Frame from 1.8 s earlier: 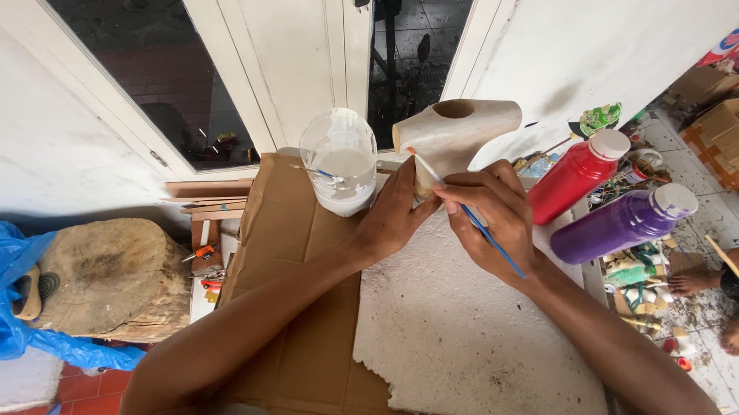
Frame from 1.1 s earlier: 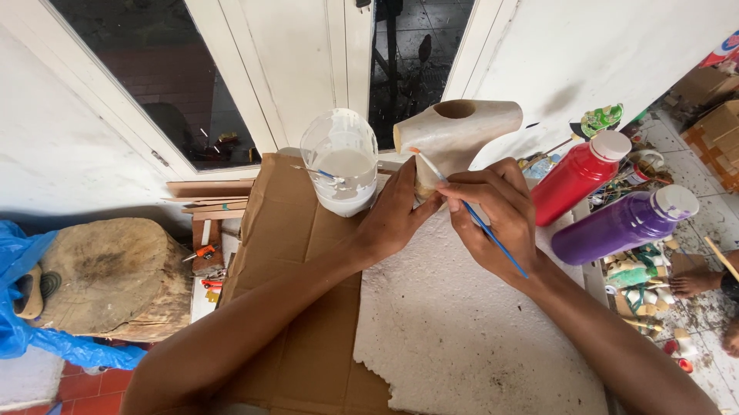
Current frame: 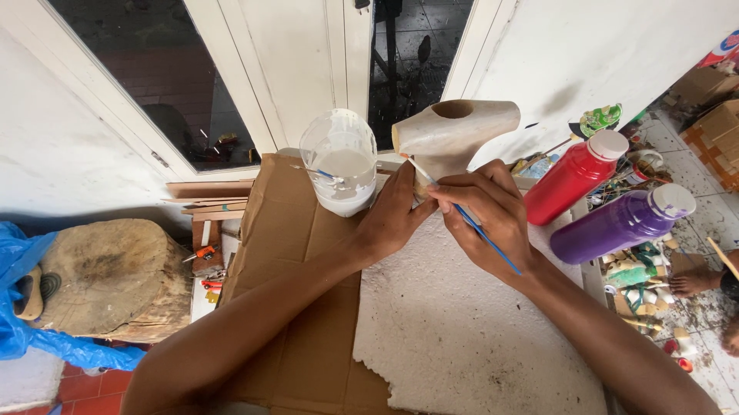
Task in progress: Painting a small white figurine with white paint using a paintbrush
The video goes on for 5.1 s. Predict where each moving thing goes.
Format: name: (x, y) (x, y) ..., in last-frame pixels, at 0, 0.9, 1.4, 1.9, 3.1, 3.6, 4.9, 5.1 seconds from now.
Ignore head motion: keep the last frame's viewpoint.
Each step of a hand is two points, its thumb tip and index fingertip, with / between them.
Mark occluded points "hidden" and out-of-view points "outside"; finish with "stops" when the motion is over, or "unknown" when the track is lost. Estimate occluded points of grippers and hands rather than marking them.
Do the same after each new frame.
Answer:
blue-handled paintbrush: (462, 213) (461, 211) (470, 209) (479, 209) (470, 212) (462, 212) (472, 218) (469, 213)
right hand: (444, 191)/(427, 185) (446, 192)/(429, 185) (453, 188)/(438, 182) (464, 185)/(449, 183) (453, 189)/(436, 183) (446, 192)/(428, 186) (452, 194)/(435, 188) (455, 191)/(435, 184)

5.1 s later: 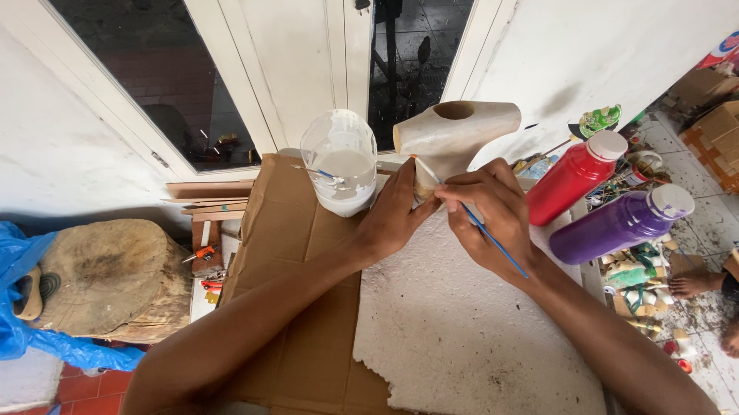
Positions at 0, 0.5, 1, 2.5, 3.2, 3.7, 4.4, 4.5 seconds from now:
blue-handled paintbrush: (469, 213) (494, 214) (519, 214) (320, 125) (311, 119) (309, 131) (302, 133) (303, 132)
white torso-shaped figurine: (448, 143) (448, 144) (447, 144) (464, 124) (465, 123) (460, 129) stops
left hand: (444, 193)/(428, 170) (449, 195)/(429, 166) (451, 193)/(428, 160) (437, 193)/(430, 175) (434, 195)/(432, 182) (435, 198)/(431, 185) (434, 193)/(436, 176) (432, 196)/(429, 200)
right hand: (455, 191)/(435, 185) (478, 185)/(463, 183) (502, 184)/(489, 185) (354, 124)/(363, 142) (336, 110)/(351, 132) (329, 125)/(343, 138) (342, 114)/(342, 140) (323, 123)/(334, 136)

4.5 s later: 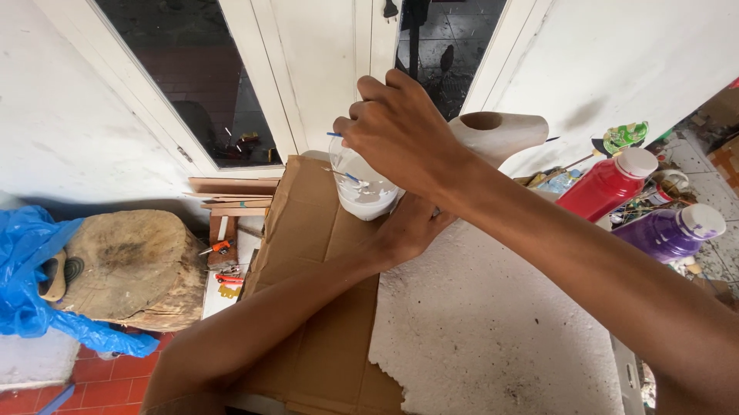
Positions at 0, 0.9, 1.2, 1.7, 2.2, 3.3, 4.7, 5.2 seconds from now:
blue-handled paintbrush: (335, 135) (354, 133) (362, 130) (360, 140) (359, 143) (540, 208) (519, 210) (532, 212)
white torso-shaped figurine: (487, 139) (489, 139) (494, 136) (491, 139) (488, 139) (469, 150) stops
left hand: (457, 204)/(454, 208) (461, 205)/(453, 204) (459, 202)/(456, 196) (457, 208)/(456, 189) (453, 206)/(454, 186) (473, 196)/(454, 168) stops
right hand: (355, 127)/(365, 141) (380, 127)/(378, 145) (387, 120)/(384, 145) (345, 140)/(389, 144) (358, 149)/(375, 155) (514, 187)/(518, 189) (497, 190)/(495, 191) (507, 187)/(508, 192)

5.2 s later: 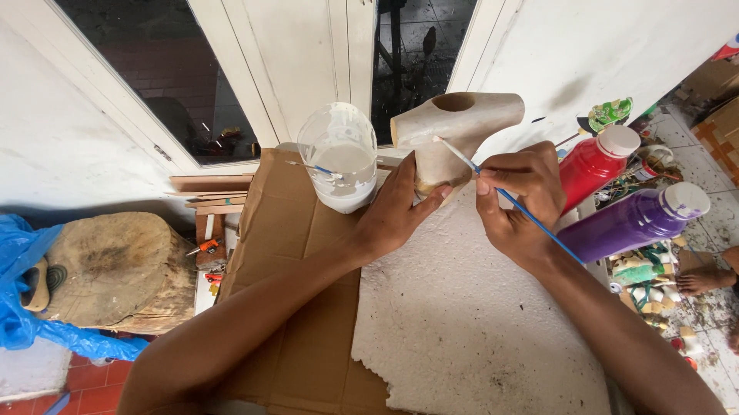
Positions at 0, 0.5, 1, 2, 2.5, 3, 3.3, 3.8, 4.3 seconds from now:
blue-handled paintbrush: (508, 198) (512, 199) (513, 198) (481, 202) (526, 195) (534, 193) (527, 203) (541, 195) (556, 189)
right hand: (481, 173)/(483, 179) (487, 178)/(487, 186) (491, 176)/(482, 184) (463, 179)/(446, 182) (503, 170)/(494, 177) (514, 169)/(503, 173) (506, 183)/(497, 186) (526, 193)/(516, 176) (534, 164)/(534, 168)

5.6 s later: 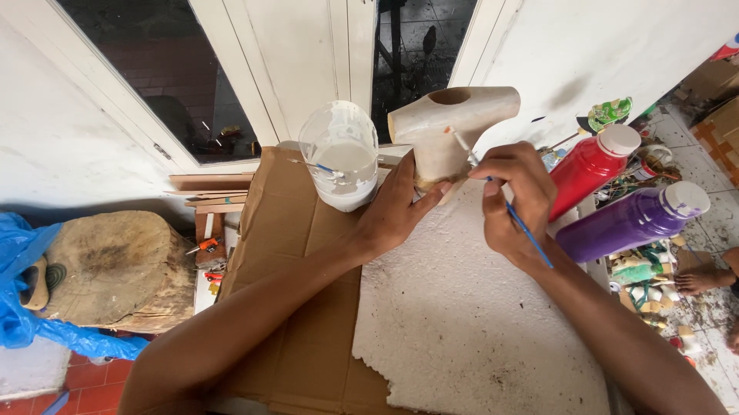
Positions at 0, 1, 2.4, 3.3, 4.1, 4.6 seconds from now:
blue-handled paintbrush: (500, 197) (528, 194) (552, 186) (518, 202) (555, 186) (549, 185)
right hand: (497, 180)/(469, 169) (521, 165)/(513, 172) (542, 155)/(535, 161) (507, 169)/(495, 180) (549, 155)/(542, 163) (542, 154)/(535, 159)

